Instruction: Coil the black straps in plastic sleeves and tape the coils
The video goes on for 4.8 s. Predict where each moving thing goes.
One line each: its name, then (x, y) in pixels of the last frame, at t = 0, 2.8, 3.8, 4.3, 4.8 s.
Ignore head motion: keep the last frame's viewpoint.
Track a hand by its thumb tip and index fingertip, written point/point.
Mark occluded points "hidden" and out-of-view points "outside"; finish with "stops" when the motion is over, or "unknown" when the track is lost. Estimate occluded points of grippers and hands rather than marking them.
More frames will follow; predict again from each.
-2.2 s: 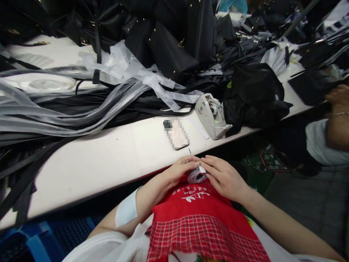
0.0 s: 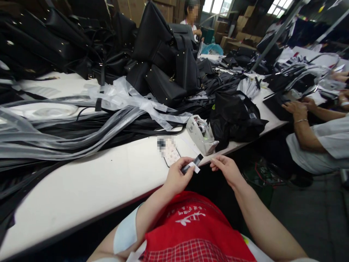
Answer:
black strap in plastic sleeve: hidden (104, 133) (170, 198) (216, 197) (219, 181)
left hand: (194, 169)/(195, 164) (114, 135)/(114, 135) (202, 212)/(193, 218) (169, 200)/(175, 200) (169, 197)/(164, 216)

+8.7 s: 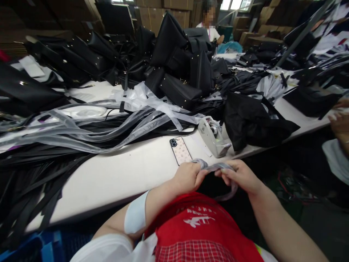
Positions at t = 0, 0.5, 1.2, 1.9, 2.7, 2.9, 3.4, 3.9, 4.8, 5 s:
black strap in plastic sleeve: (213, 168) (201, 164) (206, 164) (189, 153) (201, 163) (204, 162) (202, 189) (195, 200) (193, 197) (194, 195)
white and brown paper strip: (204, 147) (204, 147) (204, 147) (204, 147) (204, 147) (204, 147) (204, 147) (203, 155) (212, 174) (206, 191)
left hand: (208, 171)/(203, 177) (199, 148)/(211, 169) (203, 158)/(203, 181) (191, 138)/(192, 140) (197, 149)/(208, 167) (198, 154)/(208, 161) (201, 182)/(205, 177) (199, 186)/(202, 192) (195, 178)/(200, 186) (197, 176)/(202, 187)
right hand: (220, 169)/(215, 173) (202, 167)/(201, 173) (212, 162)/(209, 160) (198, 176)/(193, 184) unknown

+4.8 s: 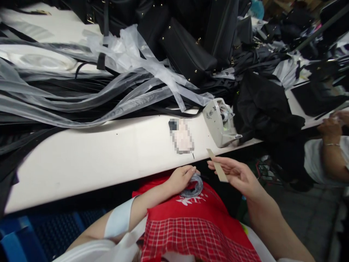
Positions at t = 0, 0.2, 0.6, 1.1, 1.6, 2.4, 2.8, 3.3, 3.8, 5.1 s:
black strap in plastic sleeve: (192, 186) (193, 184) (196, 186) (199, 189) (204, 191) (204, 191) (200, 189) (206, 172) (205, 171) (209, 155)
white and brown paper strip: (217, 166) (209, 183) (210, 190) (207, 181) (214, 179) (214, 180) (210, 186) (219, 176) (216, 178) (219, 161)
left hand: (197, 167)/(199, 175) (199, 166)/(201, 176) (202, 168)/(203, 176) (205, 174)/(207, 180) (211, 187)/(212, 191) (211, 186)/(206, 180) (212, 190)/(208, 183) (216, 171)/(209, 165) (211, 173)/(205, 164) (211, 159)/(210, 151)
right hand: (219, 172)/(213, 161) (216, 182)/(216, 183) (213, 194)/(212, 195) (205, 182)/(207, 185) (207, 171)/(206, 180) (208, 183)/(208, 184) (214, 186)/(204, 182) (219, 177)/(212, 170) (237, 131)/(231, 132) (217, 165)/(213, 171)

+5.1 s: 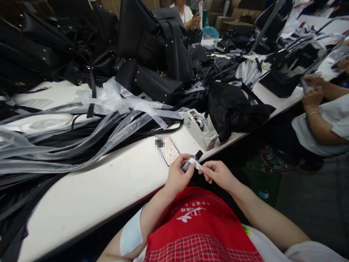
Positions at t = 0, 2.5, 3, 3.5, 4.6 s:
black fabric bag with green logo: hidden (247, 90) (232, 100) (239, 106) (239, 106)
right hand: (198, 168)/(199, 175) (275, 48)/(271, 61) (208, 108)/(205, 108) (207, 119)/(209, 117) (192, 149)/(192, 148)

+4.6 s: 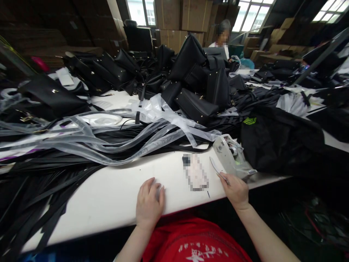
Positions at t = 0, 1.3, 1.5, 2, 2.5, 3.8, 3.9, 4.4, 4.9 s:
white and brown paper strip: (216, 168) (209, 175) (209, 174) (216, 184) stops
stack of brown paper strips: hidden hidden hidden (212, 162) (204, 188) (205, 201) (204, 201) (203, 201) (206, 199)
left hand: (162, 189)/(160, 186) (162, 189)/(161, 186) (163, 189)/(161, 186) (162, 189)/(160, 186) (202, 188)/(203, 187) (207, 196)/(208, 199) (207, 196)/(207, 202) (207, 195)/(205, 198) (212, 193)/(210, 197)
right hand: (221, 176)/(220, 176) (212, 170)/(212, 170) (211, 169)/(211, 165) (212, 166)/(213, 164) (206, 188)/(205, 193) (206, 201)/(207, 209) (205, 201)/(206, 209) (206, 200)/(209, 209) (211, 197)/(211, 212)

